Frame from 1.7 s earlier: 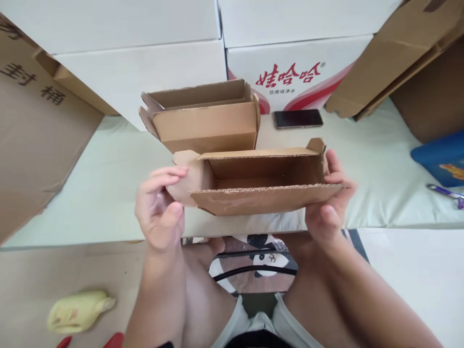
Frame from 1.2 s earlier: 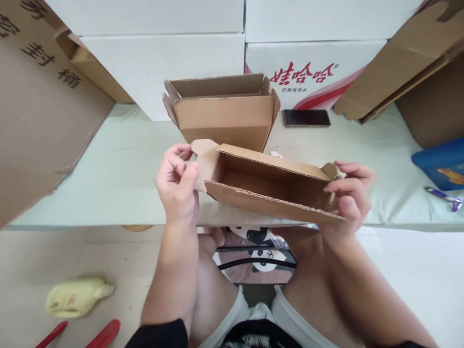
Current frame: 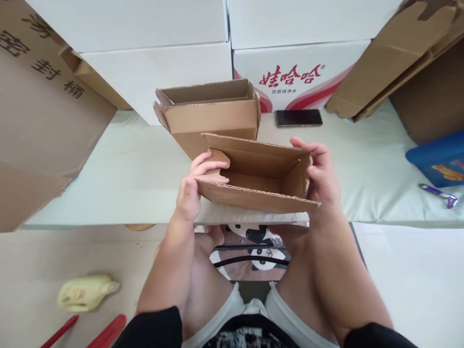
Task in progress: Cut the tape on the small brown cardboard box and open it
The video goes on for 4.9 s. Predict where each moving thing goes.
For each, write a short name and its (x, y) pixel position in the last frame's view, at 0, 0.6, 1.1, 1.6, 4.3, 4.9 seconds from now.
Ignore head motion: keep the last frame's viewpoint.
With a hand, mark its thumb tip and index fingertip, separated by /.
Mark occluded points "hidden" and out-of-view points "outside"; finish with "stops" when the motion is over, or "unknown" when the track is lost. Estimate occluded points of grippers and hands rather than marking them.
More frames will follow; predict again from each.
small brown cardboard box: (255, 176) (254, 178) (250, 179) (249, 180) (264, 196) (248, 203)
left hand: (187, 177)/(227, 179) (191, 180)/(223, 193) (219, 176)/(206, 156) (211, 167)/(211, 159) (240, 186)/(234, 200) (242, 194)/(246, 180)
right hand: (305, 168)/(301, 149) (299, 175)/(288, 155) (301, 173)/(309, 165) (293, 176)/(280, 168) (266, 178)/(272, 157) (265, 175)/(259, 161)

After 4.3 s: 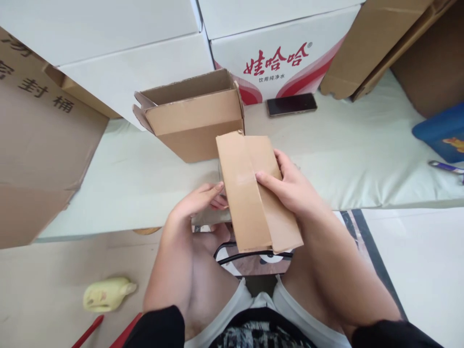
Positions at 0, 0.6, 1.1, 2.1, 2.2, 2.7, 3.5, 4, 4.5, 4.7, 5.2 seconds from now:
small brown cardboard box: (256, 191) (238, 200) (238, 200) (243, 198) stops
white utility knife: (254, 149) (254, 149) (273, 157) (316, 182) (304, 192) (283, 140) (253, 131) (247, 134) (260, 125) (267, 123) (245, 129)
left hand: (231, 184)/(228, 198) (231, 192)/(235, 177) (232, 196)/(232, 176) (240, 191)/(230, 162) (239, 190)/(231, 162) (245, 202)/(235, 160) (245, 201)/(232, 158) (244, 199)/(232, 158) (245, 203)/(226, 154) stops
right hand: (253, 174)/(261, 150) (253, 171)/(248, 156) (281, 170)/(282, 160) (286, 159)/(270, 174) (255, 184)/(256, 177) (252, 165)/(253, 176) (237, 160)/(240, 171) (234, 163)/(235, 173) (237, 154)/(241, 165) (243, 143)/(247, 161) (230, 162)/(236, 172)

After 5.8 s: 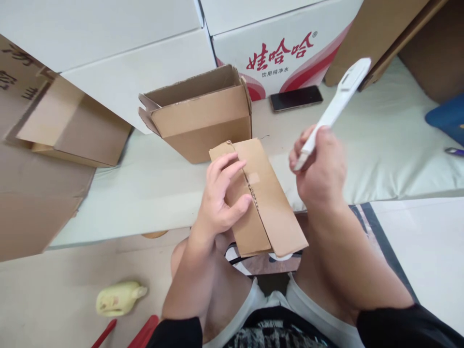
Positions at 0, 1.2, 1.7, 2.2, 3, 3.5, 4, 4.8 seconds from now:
small brown cardboard box: (256, 198) (252, 200) (253, 199) (254, 200) (254, 199) (243, 197) (242, 194) (261, 172)
white utility knife: (332, 113) hidden hidden hidden hidden (269, 144) stops
left hand: (251, 197)/(248, 164) (233, 196)/(238, 175) (236, 194)/(240, 174) (237, 193)/(242, 175) (213, 192)/(216, 176) (204, 189)/(207, 181) (203, 194)/(207, 183) (216, 185)/(217, 183)
right hand: (321, 120)/(298, 142) (257, 195)/(246, 194) (252, 204)/(242, 201) (252, 201)/(251, 203) (262, 196)/(270, 195) (316, 209)/(296, 223) outside/(287, 296) (265, 207)/(260, 191)

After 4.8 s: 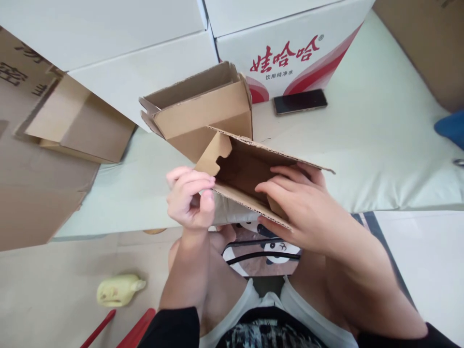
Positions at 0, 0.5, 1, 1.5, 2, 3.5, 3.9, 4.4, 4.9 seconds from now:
small brown cardboard box: (257, 179) (244, 194) (243, 210) (246, 209) (246, 208) (220, 178) stops
left hand: (211, 191)/(213, 188) (191, 212)/(202, 174) (186, 207)/(206, 165) (194, 202)/(207, 166) (198, 200)/(201, 166) (152, 186)/(168, 155) unknown
right hand: (261, 214)/(257, 197) (278, 226)/(279, 233) (286, 179)/(298, 204) (292, 170)/(294, 195) (294, 164)/(288, 189) (291, 171)/(283, 153) (287, 172)/(282, 152) (285, 180)/(280, 150) (286, 181)/(280, 151)

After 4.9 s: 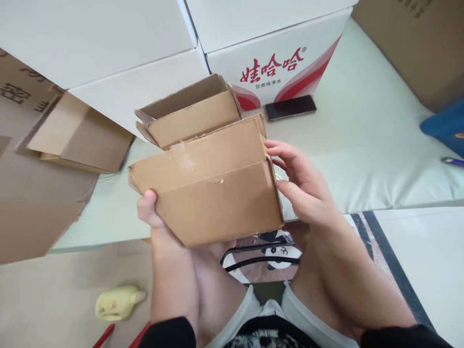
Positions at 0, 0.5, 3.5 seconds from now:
left hand: (147, 191)/(164, 166) (150, 190)/(167, 169) (131, 179)/(146, 160)
right hand: (275, 185)/(266, 157) (277, 185)/(264, 157) (271, 200)/(257, 158)

